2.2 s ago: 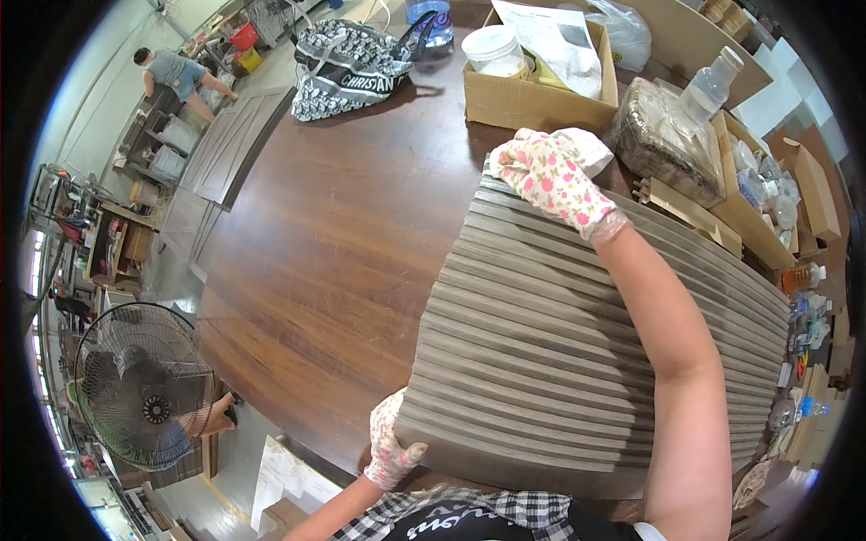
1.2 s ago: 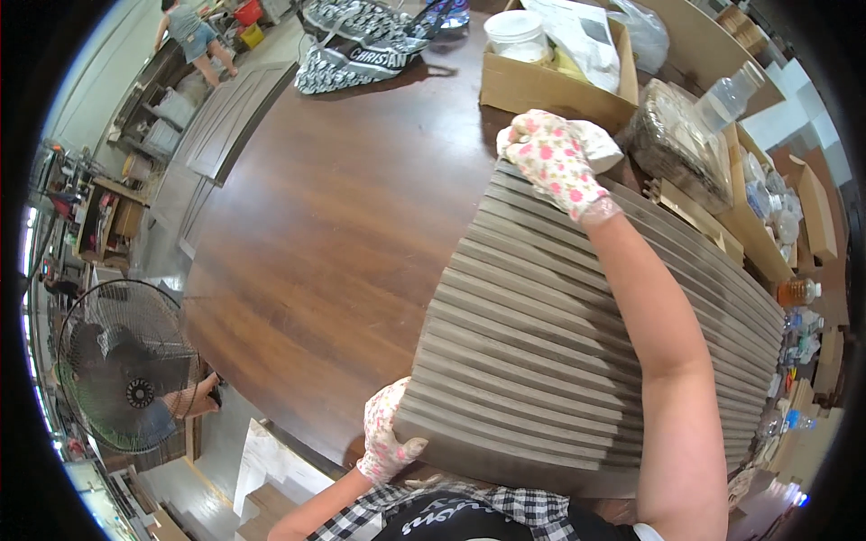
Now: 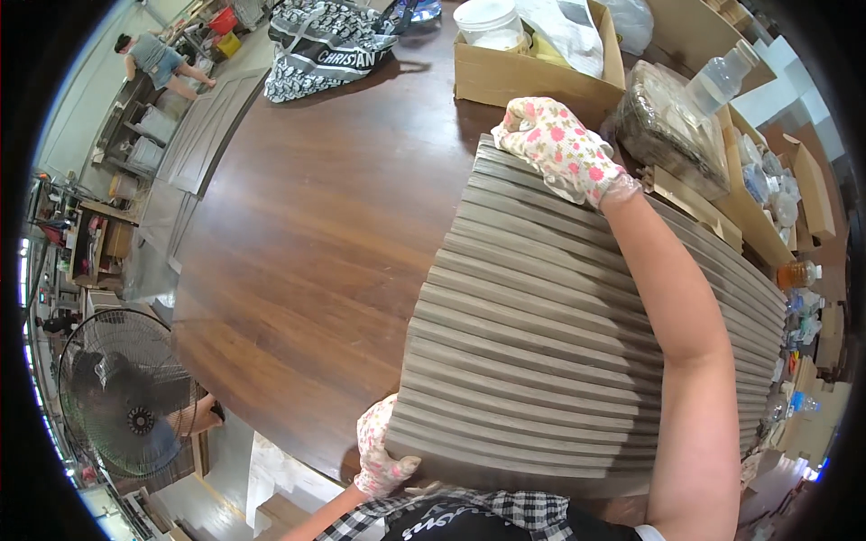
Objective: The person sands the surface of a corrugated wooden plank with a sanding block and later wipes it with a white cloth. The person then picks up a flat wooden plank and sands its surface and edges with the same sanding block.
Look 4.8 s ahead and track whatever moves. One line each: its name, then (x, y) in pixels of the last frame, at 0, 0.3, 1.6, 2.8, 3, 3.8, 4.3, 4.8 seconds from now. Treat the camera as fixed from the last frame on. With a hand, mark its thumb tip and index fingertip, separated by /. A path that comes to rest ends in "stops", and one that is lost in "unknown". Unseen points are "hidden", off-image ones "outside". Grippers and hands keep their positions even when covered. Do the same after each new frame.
white cloth: (558, 165) (565, 148) (603, 239) (530, 239) (555, 266) (554, 280) (548, 321) (500, 297)
stack of grey wooden planks: (575, 331) (576, 337) (583, 356) (574, 366) (576, 369) (569, 382) (571, 385) (574, 387)
left hand: (431, 458)/(404, 403) (428, 460)/(402, 405) (433, 440)/(408, 387) (443, 427)/(414, 382) (443, 427)/(412, 383) (441, 422)/(410, 381) (437, 412)/(407, 372) (437, 408)/(409, 374)
right hand: (504, 136)/(513, 129) (486, 137)/(483, 124) (525, 255)/(525, 240) (447, 259)/(460, 265) (463, 271)/(471, 276) (462, 286)/(471, 285) (473, 327)/(487, 321) (429, 303)/(446, 289)

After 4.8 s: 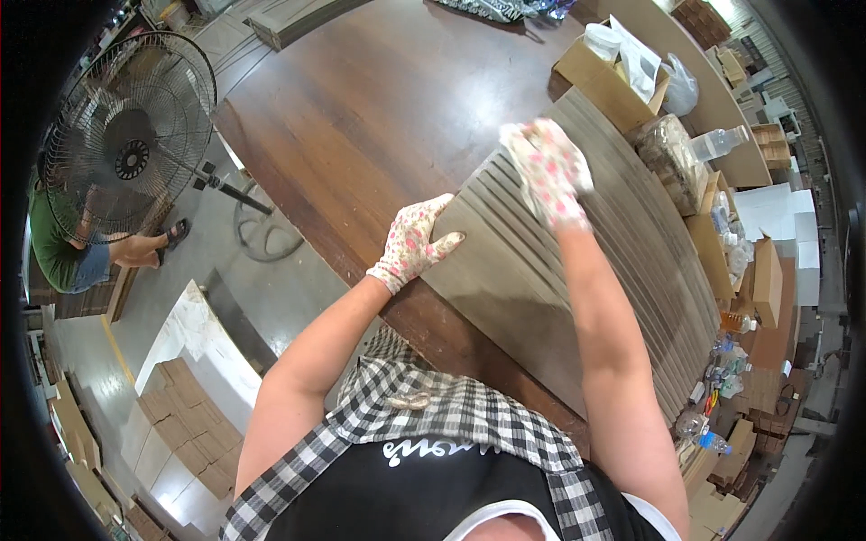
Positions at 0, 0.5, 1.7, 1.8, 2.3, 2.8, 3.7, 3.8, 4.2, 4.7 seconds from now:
white cloth: (562, 160) (561, 147) (629, 314) (654, 358) (689, 370) (688, 380) (662, 436) (617, 442) (554, 427) (562, 426)
stack of grey wooden planks: (582, 250) (595, 250) (588, 278) (589, 277) (582, 269) (583, 260) (577, 256) (570, 253) (598, 275) (602, 274)
left hand: (465, 236)/(457, 197) (469, 236)/(462, 197) (415, 205)/(409, 182) (404, 198)/(397, 173) (380, 169)/(358, 139) (377, 179)/(357, 166) (365, 177)/(355, 162) (378, 181)/(368, 170) (437, 269)/(417, 216) (471, 332)/(505, 297)
right hand: (519, 140)/(526, 144) (498, 134)/(503, 134) (590, 310)/(601, 285) (627, 346)/(640, 325) (684, 366)/(695, 354) (681, 355)/(692, 345) (680, 431)/(676, 424) (636, 436)/(628, 431) (568, 412)/(558, 414) (574, 406)/(566, 419)

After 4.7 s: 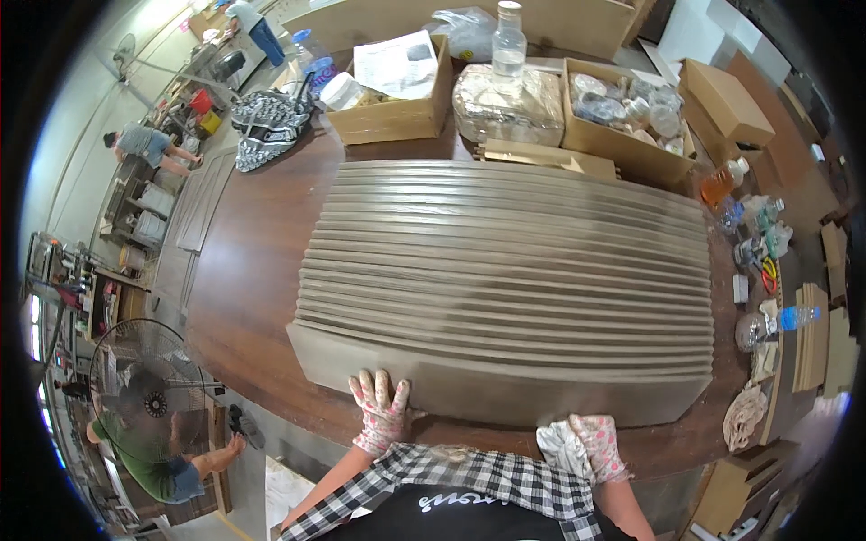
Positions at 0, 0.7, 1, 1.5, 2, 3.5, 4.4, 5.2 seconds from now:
white cloth: (563, 446) (536, 438) (522, 437) (510, 437) (507, 436) (599, 220) (651, 236) (665, 231)
stack of grey wooden planks: (507, 281) (510, 281) (514, 281) (526, 290) (525, 310) (530, 265) (518, 271) (524, 274)
left hand: (422, 411)/(405, 378) (418, 391)/(416, 360) (508, 214)/(505, 176) (521, 187)/(505, 183) (521, 221)/(505, 218) (512, 188)/(512, 162) (520, 190)/(519, 172) (508, 194)/(508, 174)
right hand: (566, 419)/(566, 437) (547, 414)/(535, 423) (529, 421)/(524, 432) (521, 424)/(507, 429) (514, 422)/(507, 413) (570, 236)/(568, 199) (615, 213)/(624, 212) (620, 212)/(617, 189)

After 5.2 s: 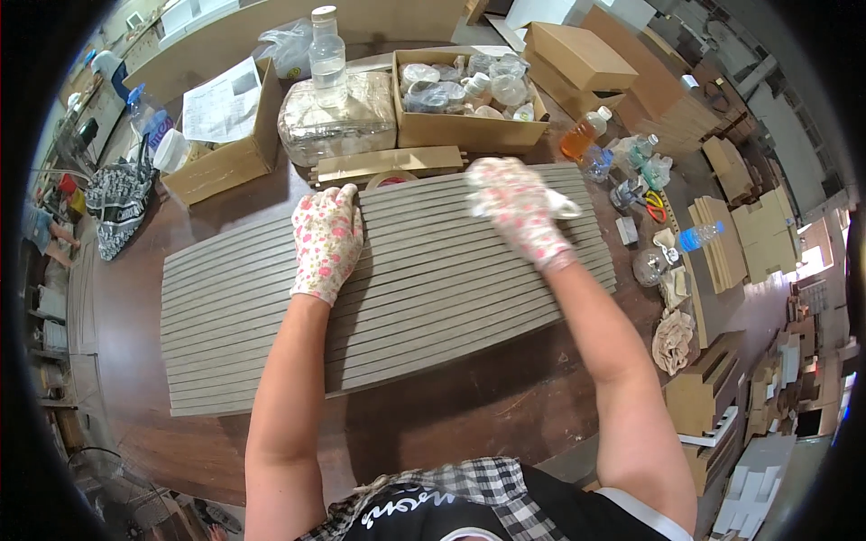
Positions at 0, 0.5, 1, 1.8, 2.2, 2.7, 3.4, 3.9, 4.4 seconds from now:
white cloth: (539, 203) (554, 167) (551, 167) (583, 168) (581, 169) (541, 204) (243, 356) (481, 399) (460, 375)
stack of grey wooden planks: (399, 284) (364, 277) (350, 283) (369, 283) (386, 271) (362, 282) (362, 282) (433, 287) (436, 260)
left hand: (356, 212)/(352, 190) (383, 200)/(373, 179) (134, 329)/(154, 308) (206, 264)/(237, 252) (220, 271)/(234, 254) (191, 377)/(194, 353) (301, 394)/(247, 378) (293, 403)/(225, 385) (268, 356)/(208, 338)
right hand: (484, 196)/(477, 173) (485, 171)/(479, 157) (495, 165)/(486, 154) (536, 165)/(528, 153) (529, 164)/(524, 155) (570, 172)/(558, 150) (253, 414)/(236, 402) (489, 372)/(488, 380) (465, 353)/(463, 357)

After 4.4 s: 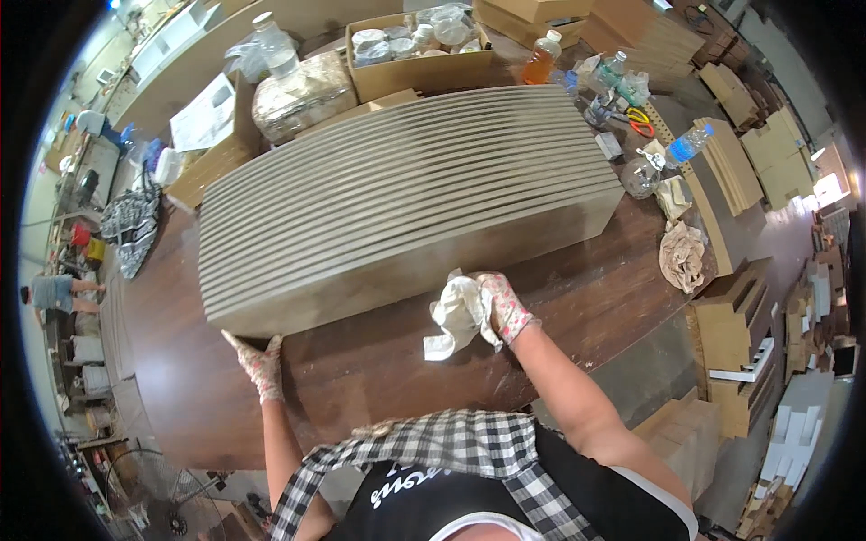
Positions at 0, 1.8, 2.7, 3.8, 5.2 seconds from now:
white cloth: (457, 316) (595, 294) (657, 285) (479, 337) (658, 227)
stack of grey wooden planks: (413, 210) (355, 218) stops
flat grey wooden plank: hidden (453, 337) (484, 331) (454, 322) (439, 366)
left hand: (277, 333)/(220, 326) (299, 413)/(304, 406) (331, 402)/(337, 395) (278, 405)/(284, 400) (488, 342)/(496, 317)
right hand: (458, 294)/(457, 299) (583, 292)/(591, 270) (650, 272)/(645, 262) (485, 335)/(494, 308) (657, 211)/(664, 189)

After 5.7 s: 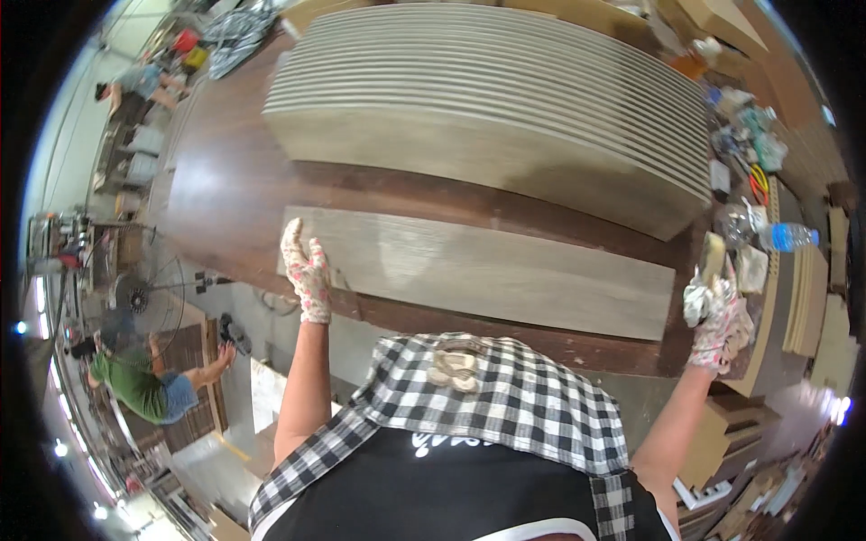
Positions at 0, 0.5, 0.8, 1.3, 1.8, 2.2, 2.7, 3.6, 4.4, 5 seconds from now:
white cloth: (698, 300) (697, 312) (672, 285) (487, 257) (458, 267) (348, 275) (382, 275) (535, 280) (710, 303) (591, 357)
flat grey wooden plank: (480, 270) (489, 254) (486, 260) (492, 263) (506, 285) (522, 283) (521, 288) (474, 279) (487, 274) (456, 258)
sanding block: (713, 257) (715, 284) (687, 251) (439, 214) (386, 227) (272, 255) (298, 246) (489, 235) (730, 270) (600, 326)
left hand: (313, 242)/(299, 220) (314, 254)/(306, 236) (322, 269)/(313, 249) (335, 294)/(331, 280) (356, 305)/(361, 297) (352, 299)/(363, 292) (358, 301)/(370, 292) (323, 278)/(329, 267) (246, 265)/(253, 250) (240, 245)/(243, 226)
right hand: (715, 280)/(722, 262) (706, 296)/(701, 290) (686, 269)/(692, 255) (476, 226)/(485, 196) (445, 236)/(451, 203) (341, 271)/(330, 236) (370, 276)/(369, 244) (531, 268)/(534, 232) (739, 279)/(737, 273) (620, 330)/(597, 311)

